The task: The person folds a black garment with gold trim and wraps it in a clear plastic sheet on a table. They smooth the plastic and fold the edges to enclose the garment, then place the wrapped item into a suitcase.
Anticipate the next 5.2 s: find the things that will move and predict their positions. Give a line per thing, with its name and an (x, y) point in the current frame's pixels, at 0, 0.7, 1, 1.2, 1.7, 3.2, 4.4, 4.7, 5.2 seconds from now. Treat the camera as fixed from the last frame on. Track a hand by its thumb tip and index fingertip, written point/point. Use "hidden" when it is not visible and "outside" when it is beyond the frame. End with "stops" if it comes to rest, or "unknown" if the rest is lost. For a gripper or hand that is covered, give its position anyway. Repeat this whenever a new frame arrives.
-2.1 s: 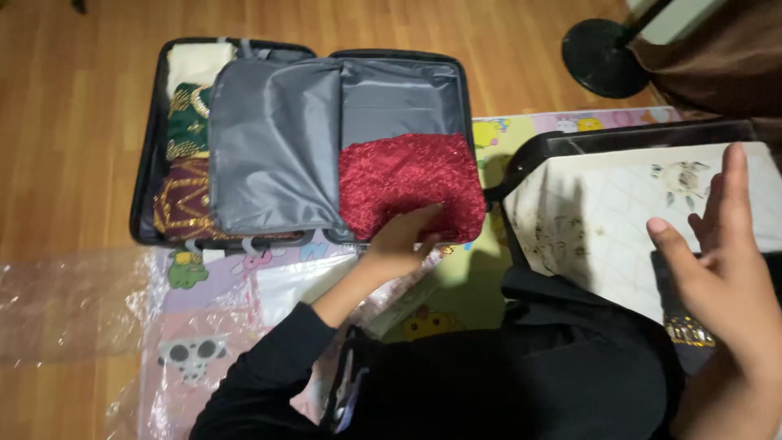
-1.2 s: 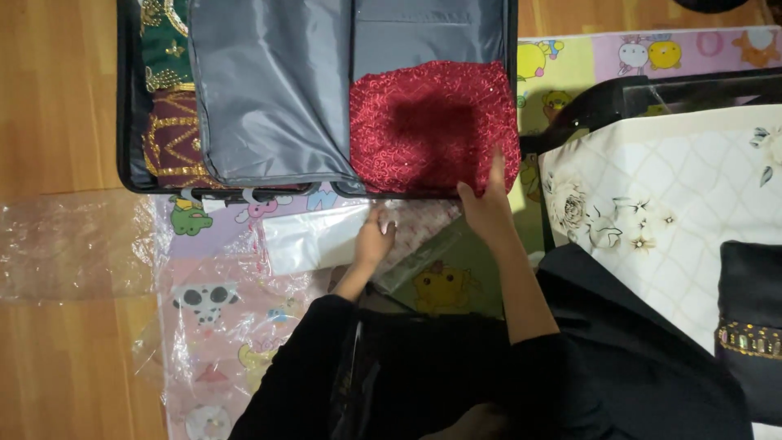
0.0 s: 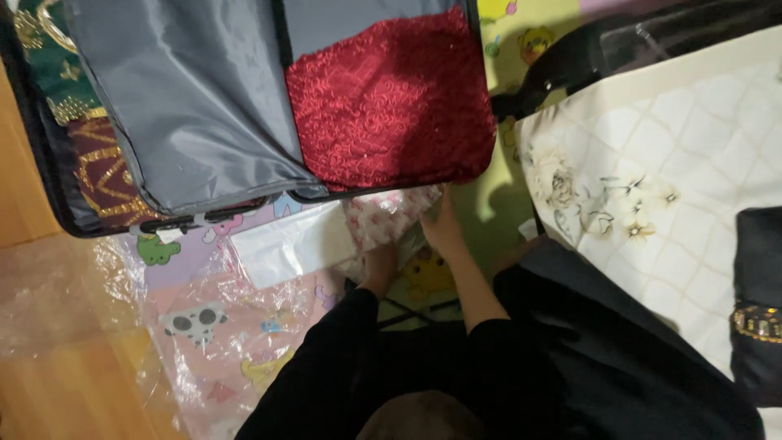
clear plastic bag: (391, 222) (399, 224) (398, 225) (401, 220) (406, 230) (573, 126) (747, 91) (775, 118) outside
left hand: (390, 255)/(385, 250) (386, 261)/(381, 260) (386, 273)/(383, 264) (405, 269)/(398, 266) (392, 227)/(375, 217) (550, 78)/outside outside (768, 39)/(774, 9) outside
right hand: (422, 212)/(447, 184) (426, 222)/(444, 204) (426, 223)/(440, 212) (428, 220)/(446, 220) (427, 217)/(429, 219) outside/(776, 109) outside/(781, 217) outside outside

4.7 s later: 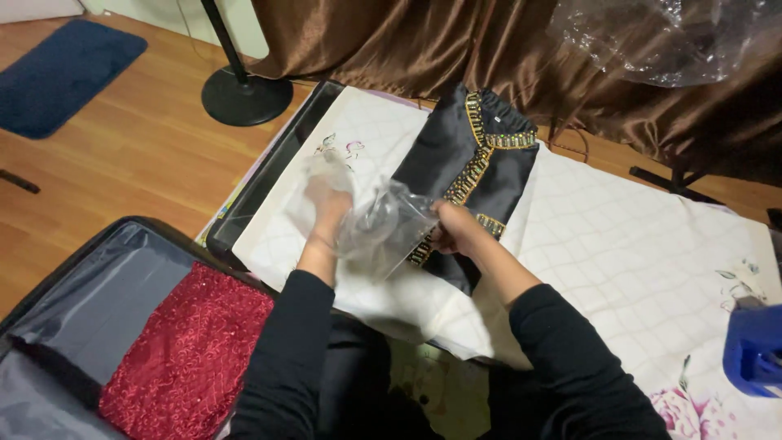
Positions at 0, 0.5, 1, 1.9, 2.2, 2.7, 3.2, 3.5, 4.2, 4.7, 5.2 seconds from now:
black satin garment with gold trim: (469, 183) (469, 183) (469, 183) (469, 183) (469, 183) (469, 183) (477, 184) (476, 174) (547, 199) (513, 201) (513, 201)
clear plastic bag: (367, 218) (391, 231) (363, 168) (351, 212) (346, 217) (371, 196) (370, 208) stops
left hand: (341, 187)/(331, 176) (363, 179)/(352, 249) (393, 145)/(342, 131) (424, 237)/(433, 183) (414, 201)/(396, 174) (437, 221)/(430, 186) (440, 224)/(442, 188) (456, 258)/(459, 212) (443, 254)/(431, 217) (436, 272)/(439, 222) (427, 256)/(434, 229)
right hand: (430, 209)/(437, 220) (451, 197)/(459, 214) (440, 205)/(441, 216) (426, 204)/(433, 166) (432, 193)/(433, 182) (449, 219)/(452, 206) (488, 224)/(520, 208) (491, 207)/(493, 214) (592, 226)/(589, 222) (536, 222)/(563, 185) (445, 274)/(448, 271)

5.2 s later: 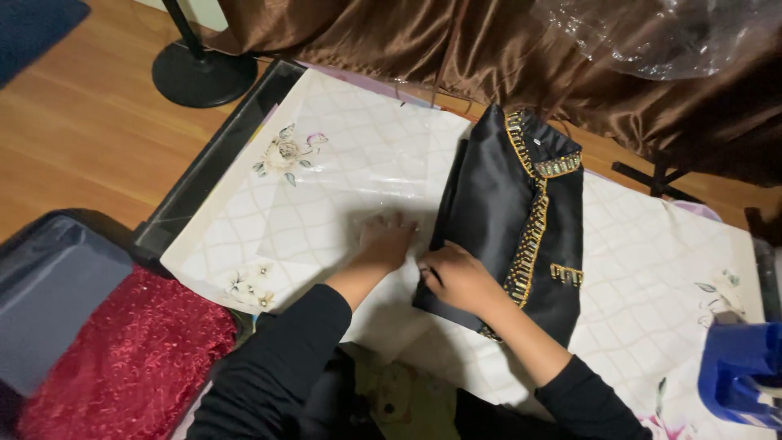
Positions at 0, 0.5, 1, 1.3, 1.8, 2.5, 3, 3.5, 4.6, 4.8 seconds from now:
clear plastic bag: (348, 210) (382, 206) (394, 209) (398, 210) (397, 212) (464, 218) (465, 180) (392, 220) (406, 197) (394, 190)
left hand: (402, 254)/(411, 225) (438, 217)/(431, 223) (447, 278)/(443, 237) (430, 248)/(433, 250) (432, 234)/(434, 235) (453, 292)/(463, 197) (446, 178)/(464, 192) (339, 141)/(364, 143) (390, 214)/(389, 213) (366, 193)/(377, 188)
right hand: (421, 275)/(425, 272) (421, 252)/(429, 240) (448, 232)/(440, 233) (433, 235)/(436, 241) (437, 245)/(434, 249) (512, 204)/(513, 219) (486, 213)/(488, 198) (397, 310)/(417, 217) (395, 313)/(403, 243) (422, 257)/(421, 235)

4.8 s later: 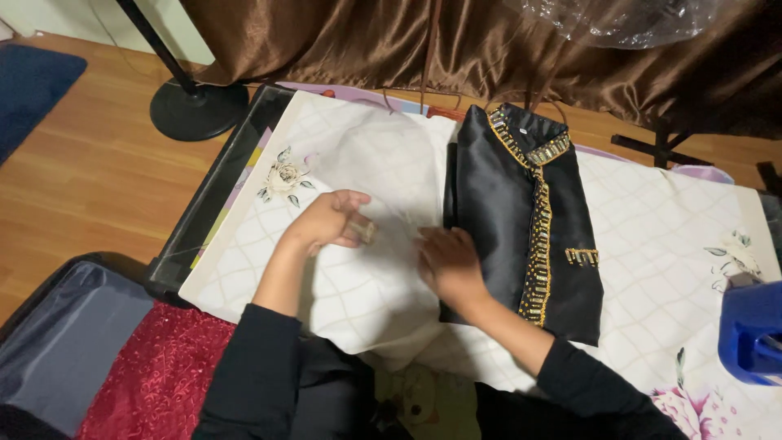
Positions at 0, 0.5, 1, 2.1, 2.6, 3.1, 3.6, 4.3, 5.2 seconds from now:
black satin garment with gold trim: (523, 225) (523, 225) (523, 225) (523, 225) (523, 225) (523, 225) (523, 225) (523, 225) (591, 198)
clear plastic bag: (379, 196) (363, 198) (371, 207) (371, 193) (358, 186) (349, 199) (361, 201) (422, 190) (422, 190)
left hand: (355, 202)/(366, 196) (367, 215)/(321, 183) (401, 230)/(399, 233) (381, 195)/(387, 192) (379, 209)/(386, 204) (385, 250)/(379, 241) (483, 268)/(463, 249) (547, 274)/(560, 251) (522, 255)/(551, 228)
right hand: (418, 257)/(415, 236) (418, 235)/(427, 237) (422, 236)/(417, 230) (439, 244)/(442, 238) (401, 252)/(396, 247) (422, 261)/(437, 262) (511, 250)/(517, 216) (541, 314)/(557, 249) (624, 253)/(575, 267)

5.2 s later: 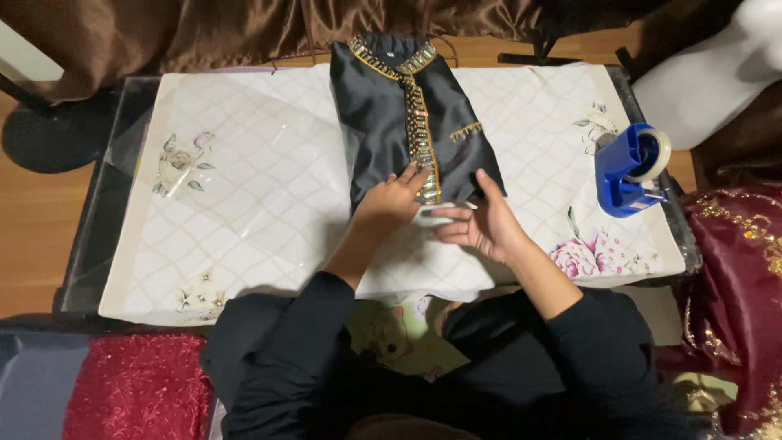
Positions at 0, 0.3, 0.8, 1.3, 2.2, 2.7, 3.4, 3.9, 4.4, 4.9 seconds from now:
black satin garment with gold trim: (415, 128) (406, 133) (410, 145) (424, 154) (433, 168) (453, 190) (447, 211) (447, 221) (450, 218) (459, 216)
left hand: (410, 203)/(426, 170) (397, 215)/(419, 186) (395, 225)/(403, 175) (408, 216)/(397, 194) (391, 195)/(372, 188) (396, 214)/(381, 195) (379, 217)/(375, 186) (380, 226)/(389, 181) (389, 217)/(376, 199) (388, 220)/(374, 210)
right hand: (480, 172)/(453, 198) (479, 163)/(464, 184) (461, 176)/(454, 181) (447, 203)/(440, 203) (482, 191)/(474, 197) (409, 228)/(394, 219) (399, 201)/(397, 139) (417, 181)/(416, 125) (402, 175)/(408, 153) (414, 162)/(419, 151)

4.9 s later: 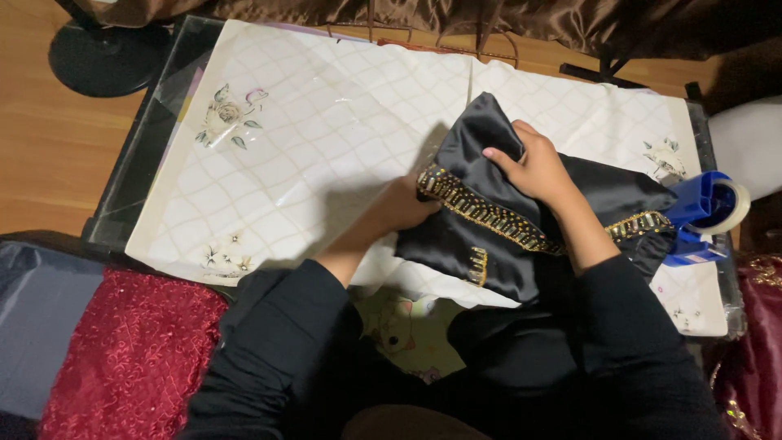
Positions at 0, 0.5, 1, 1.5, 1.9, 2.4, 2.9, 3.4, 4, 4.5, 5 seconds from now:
black satin garment with gold trim: (525, 218) (539, 217) (531, 215) (535, 216) (537, 210) (534, 211) (538, 212) (580, 206) (561, 209) (558, 218) (538, 233)
clear plastic bag: (291, 128) (291, 128) (291, 128) (291, 128) (291, 128) (293, 143) (318, 158) (363, 150) (356, 147) (349, 151) (371, 134)
left hand: (445, 207)/(430, 194) (435, 188)/(432, 187) (422, 181)/(419, 196) (418, 181)/(417, 196) (379, 190)/(374, 188) (387, 185)/(382, 185) (386, 151)/(389, 178) (442, 170)/(429, 174) (455, 185)/(436, 183) (436, 150)/(436, 153) (447, 146)/(448, 135)
right hand: (488, 153)/(495, 143) (470, 239)/(498, 176) (471, 209)/(487, 156) (469, 195)/(494, 154) (469, 196)/(495, 152) (466, 199)/(487, 153) (473, 199)/(494, 154) (528, 180)/(563, 137) (492, 194)/(518, 144) (480, 210)/(498, 157) (470, 177)/(475, 162)

